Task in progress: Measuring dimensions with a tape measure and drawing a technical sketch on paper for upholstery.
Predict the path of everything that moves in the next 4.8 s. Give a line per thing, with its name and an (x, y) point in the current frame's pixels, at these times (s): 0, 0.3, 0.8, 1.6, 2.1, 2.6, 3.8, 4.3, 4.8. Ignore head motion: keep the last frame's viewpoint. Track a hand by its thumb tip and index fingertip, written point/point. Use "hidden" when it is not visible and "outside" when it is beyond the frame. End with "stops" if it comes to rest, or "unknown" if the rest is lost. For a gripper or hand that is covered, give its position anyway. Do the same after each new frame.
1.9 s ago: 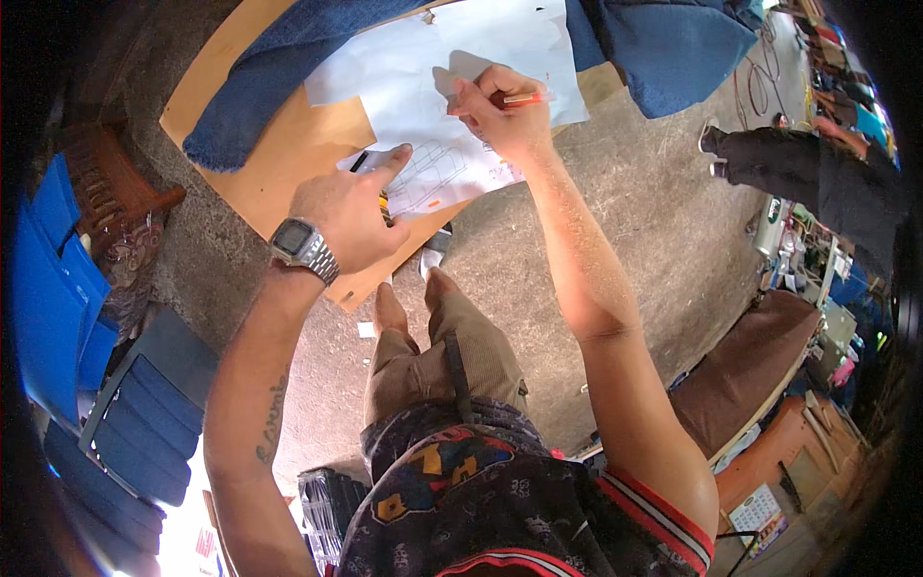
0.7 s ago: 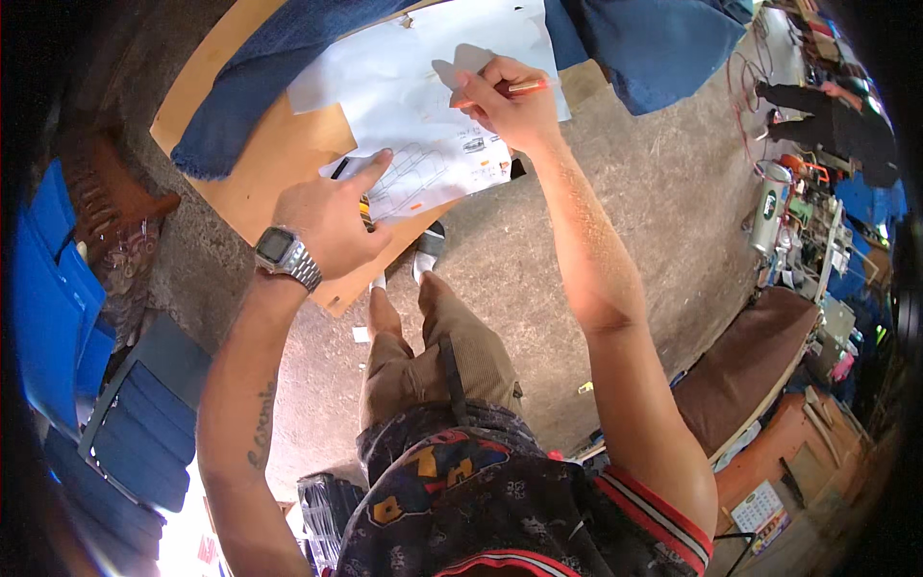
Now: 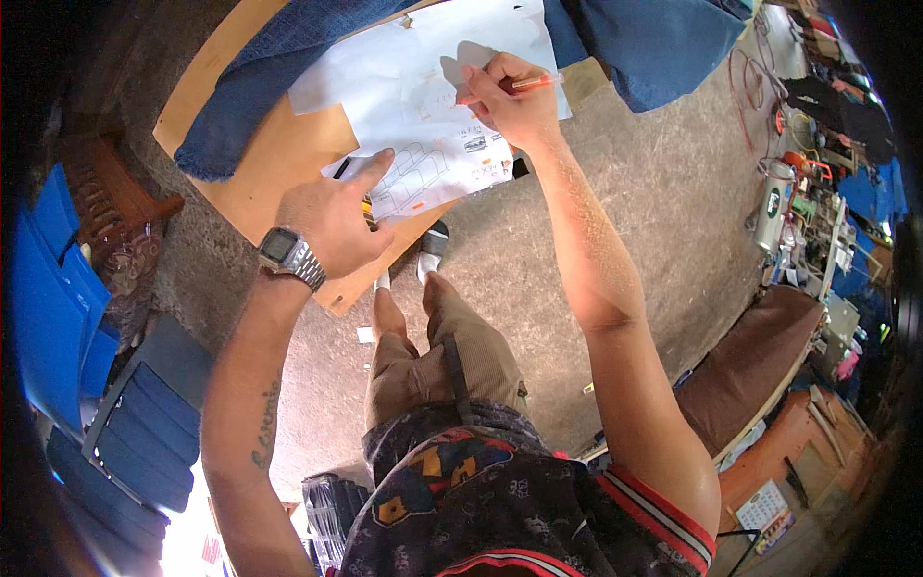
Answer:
orange pen: (511, 88) (522, 80) (519, 82) (525, 84) (530, 83) (617, 133) (466, 57) stops
yellow and black tape measure: (366, 213) (365, 212) (364, 215) (363, 214) (363, 214) (403, 382) (457, 398) (463, 421) (508, 458)
left hand: (376, 225)/(386, 153) (373, 226)/(381, 159) (375, 230)/(384, 156) (374, 229)/(382, 158) (371, 229)/(382, 158) (426, 376)/(466, 308) (428, 380)/(431, 371) (450, 414)/(430, 401) (59, 305)/(71, 324)
right hand: (464, 75)/(479, 99) (483, 62)/(496, 85) (477, 64)/(490, 85) (486, 63)/(498, 87) (494, 59)/(510, 86) (641, 108)/(592, 106) (441, 435)/(430, 363) (446, 449)/(443, 408) (504, 400)/(496, 372)

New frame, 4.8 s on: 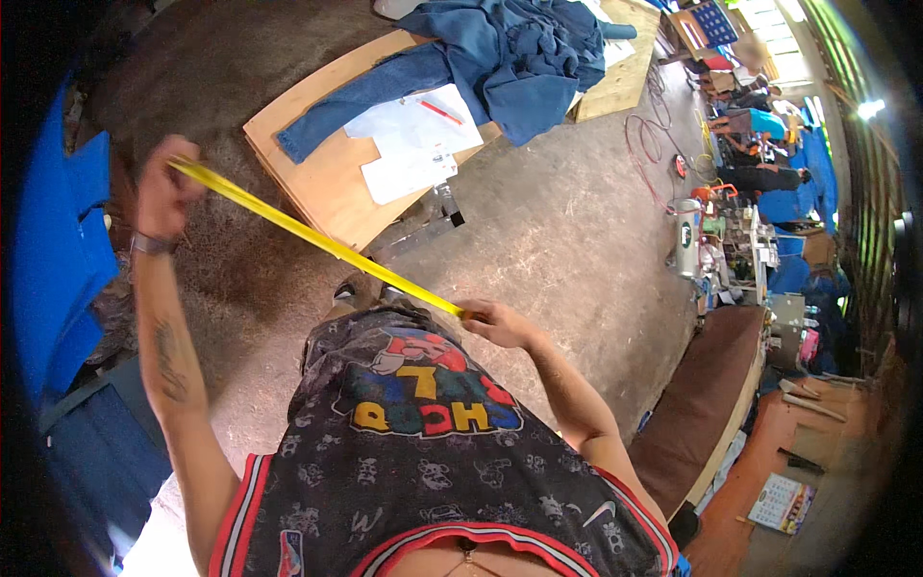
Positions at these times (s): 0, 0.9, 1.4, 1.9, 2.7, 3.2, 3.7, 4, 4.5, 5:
yellow and black tape measure: (476, 314) (550, 383) (409, 308) (490, 357) (551, 371) (573, 372) (566, 360) (560, 351) stops
left hand: (182, 146)/(180, 165) (148, 91)/(165, 91) (365, 257)/(384, 273) (256, 108)/(282, 112) (314, 145)/(332, 165) (291, 115)/(311, 131) (312, 133)/(336, 154) (321, 139)/(344, 161) stops
right hand: (467, 324)/(457, 308) (539, 382)/(532, 379) (405, 310)/(400, 298) (479, 359)/(470, 359) (538, 378)/(530, 375) (559, 380)/(550, 373) (551, 369)/(546, 360) (544, 356)/(538, 346) (540, 351)/(537, 342) (539, 351)/(535, 343)

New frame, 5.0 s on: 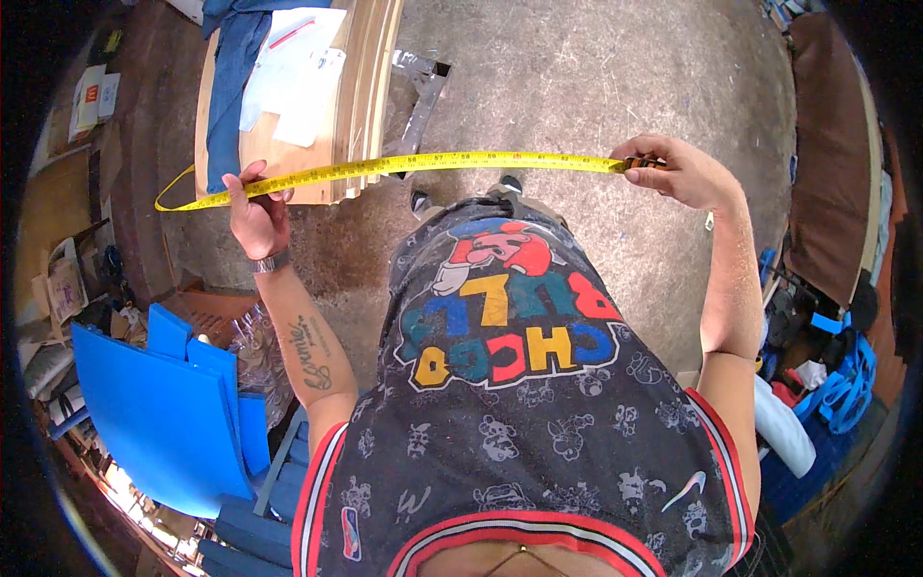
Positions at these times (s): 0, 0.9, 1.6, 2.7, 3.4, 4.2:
yellow and black tape measure: (643, 166) (638, 161) (617, 147) (405, 193) (444, 161) (337, 117)
left hand: (223, 180)/(260, 162) (225, 185)/(261, 168) (227, 185)/(262, 165) (357, 199)/(387, 181) (401, 188)/(427, 171) (352, 101)/(313, 95)
right hand: (625, 176)/(618, 163) (623, 169)/(612, 151) (605, 159)/(593, 139) (393, 209)/(398, 174) (441, 168)/(425, 150) (327, 28)/(321, 13)

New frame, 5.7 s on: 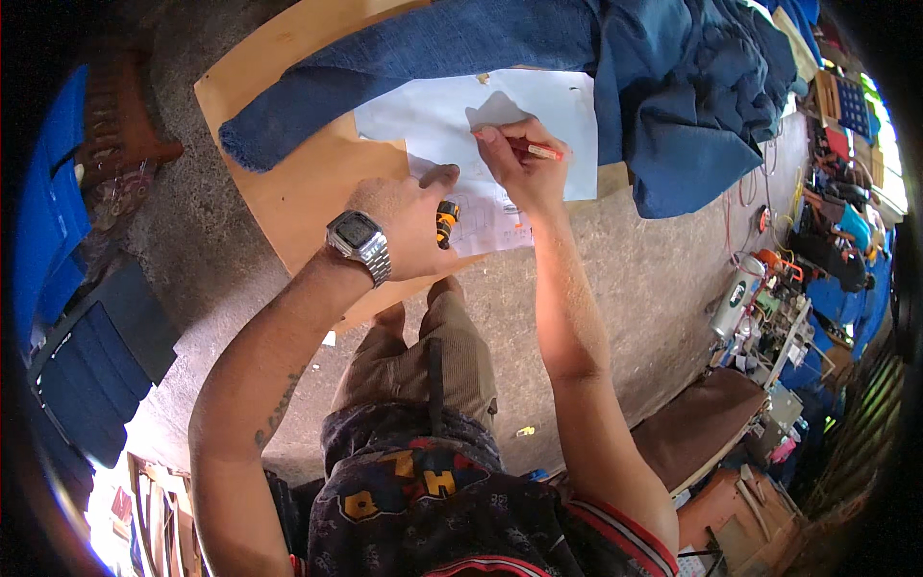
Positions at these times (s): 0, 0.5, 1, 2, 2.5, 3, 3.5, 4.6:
orange pen: (525, 146) (524, 147) (532, 143) (543, 146) (545, 147) (538, 149) (523, 101) (531, 116)
yellow and black tape measure: (444, 224) (445, 224) (442, 223) (443, 225) (442, 226) (441, 224) (404, 258) (468, 432)
left hand: (458, 253)/(449, 169) (451, 254)/(445, 172) (449, 256)/(443, 172) (447, 255)/(445, 170) (441, 254)/(446, 170) (438, 253)/(445, 171) (394, 213)/(420, 221) (457, 422)/(444, 413)
right hand: (484, 134)/(490, 140) (487, 131)/(496, 142) (493, 130)/(500, 140) (504, 129)/(512, 141) (508, 128)/(514, 137) (502, 132)/(511, 142) (510, 121)/(540, 118) (456, 457)/(454, 421)

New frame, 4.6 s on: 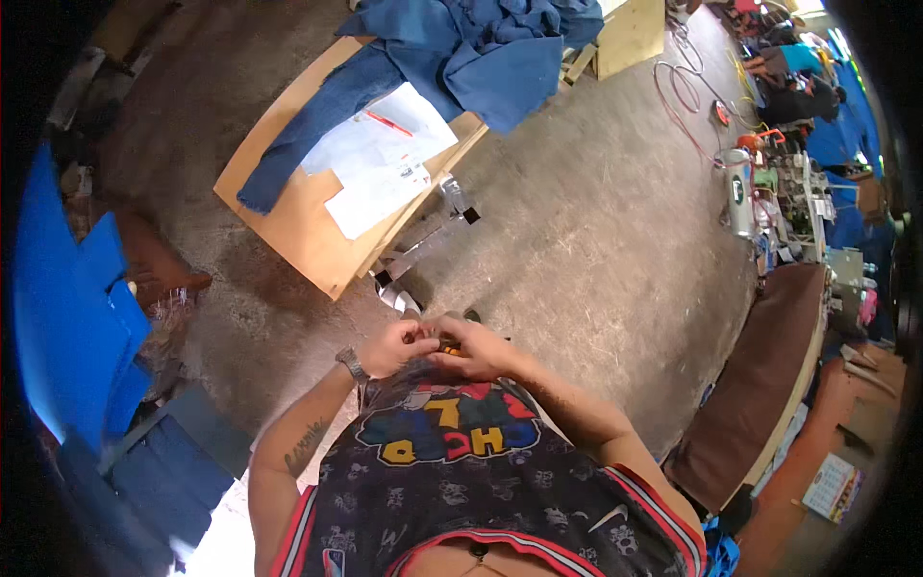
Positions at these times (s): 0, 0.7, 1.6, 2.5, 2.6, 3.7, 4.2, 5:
orange pen: (389, 123) (389, 123) (389, 123) (389, 123) (389, 123) (389, 123) (389, 123) (421, 100)
yellow and black tape measure: (447, 346) (656, 366) (573, 372) (481, 364) (484, 365) (436, 326) (382, 234) (328, 222)
left hand: (436, 340)/(431, 345) (420, 311)/(449, 265) (440, 347)/(467, 349) (361, 292)/(394, 300) (364, 291)/(397, 301) (400, 322)/(412, 308) (395, 239)/(380, 198) (324, 199)/(343, 199)
right hand: (435, 361)/(426, 334) (634, 357)/(622, 350) (564, 376)/(556, 365) (476, 369)/(475, 357) (478, 369)/(476, 357) (426, 323)/(432, 295) (413, 146)/(426, 138) (411, 86)/(402, 112)

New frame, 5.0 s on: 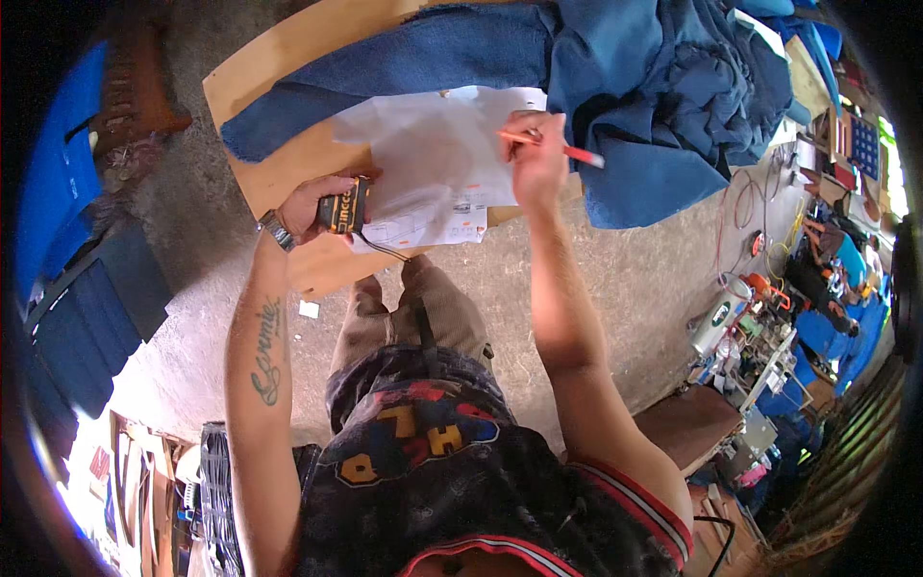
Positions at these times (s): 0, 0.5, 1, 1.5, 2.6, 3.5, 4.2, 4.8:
orange pen: (552, 147) (507, 150) (509, 147) (522, 146) stops
right hand: (554, 115)/(517, 136) (471, 126)/(487, 147) (482, 119)/(494, 144) (489, 121)/(504, 145) (489, 121)/(500, 142) (484, 122)/(497, 141) (486, 122)/(499, 142) (492, 123)/(505, 147)

